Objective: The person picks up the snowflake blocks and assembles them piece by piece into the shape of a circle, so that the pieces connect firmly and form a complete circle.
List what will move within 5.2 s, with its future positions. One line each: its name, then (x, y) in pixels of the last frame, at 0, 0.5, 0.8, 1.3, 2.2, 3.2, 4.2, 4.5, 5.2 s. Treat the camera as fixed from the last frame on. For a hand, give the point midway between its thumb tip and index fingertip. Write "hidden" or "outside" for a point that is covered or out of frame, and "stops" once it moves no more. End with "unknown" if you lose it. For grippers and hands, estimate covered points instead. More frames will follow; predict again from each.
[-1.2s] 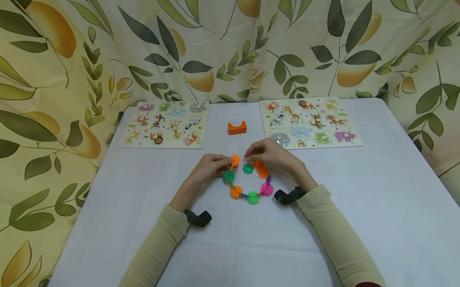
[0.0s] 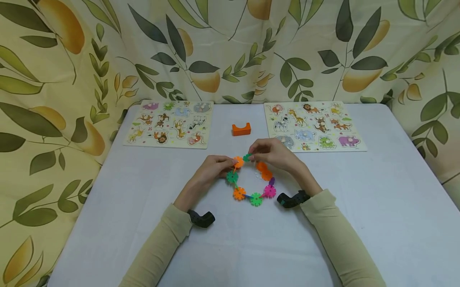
green snowflake block: (247, 158) (246, 159) (245, 161) (244, 160) (244, 161) (244, 161) (236, 169) (237, 169) (234, 166)
orange snowflake block: (262, 166) (262, 166) (262, 166) (262, 166) (256, 158) (250, 155) (241, 162) (240, 162) (237, 160)
orange snowflake block: (267, 175) (267, 175) (267, 175) (267, 175) (267, 175) (267, 175) (267, 175) (263, 173) (254, 161)
right hand: (258, 157) (256, 159) (255, 161) (264, 157) (264, 156) (260, 153) (264, 164) (271, 172) (262, 157)

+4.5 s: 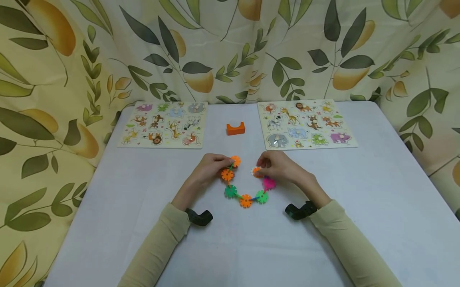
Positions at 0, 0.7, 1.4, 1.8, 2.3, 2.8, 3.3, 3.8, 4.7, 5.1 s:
orange snowflake block: (235, 161) (232, 159) (233, 159) (234, 161) (235, 162) (234, 164) (233, 164) (232, 165) (232, 166) (228, 168)
orange snowflake block: (257, 171) (249, 159) (242, 156) (240, 157) (240, 159) (239, 160) (239, 160) (238, 160) (237, 159) hidden
white snowflake block: (253, 172) (253, 172) (253, 172) (253, 172) (253, 172) (253, 172) (251, 167) (248, 157) (243, 154) (238, 156)
right hand: (265, 170) (256, 155) (250, 155) (249, 157) (249, 158) (260, 168) (260, 164) (257, 154) (251, 151) (257, 153)

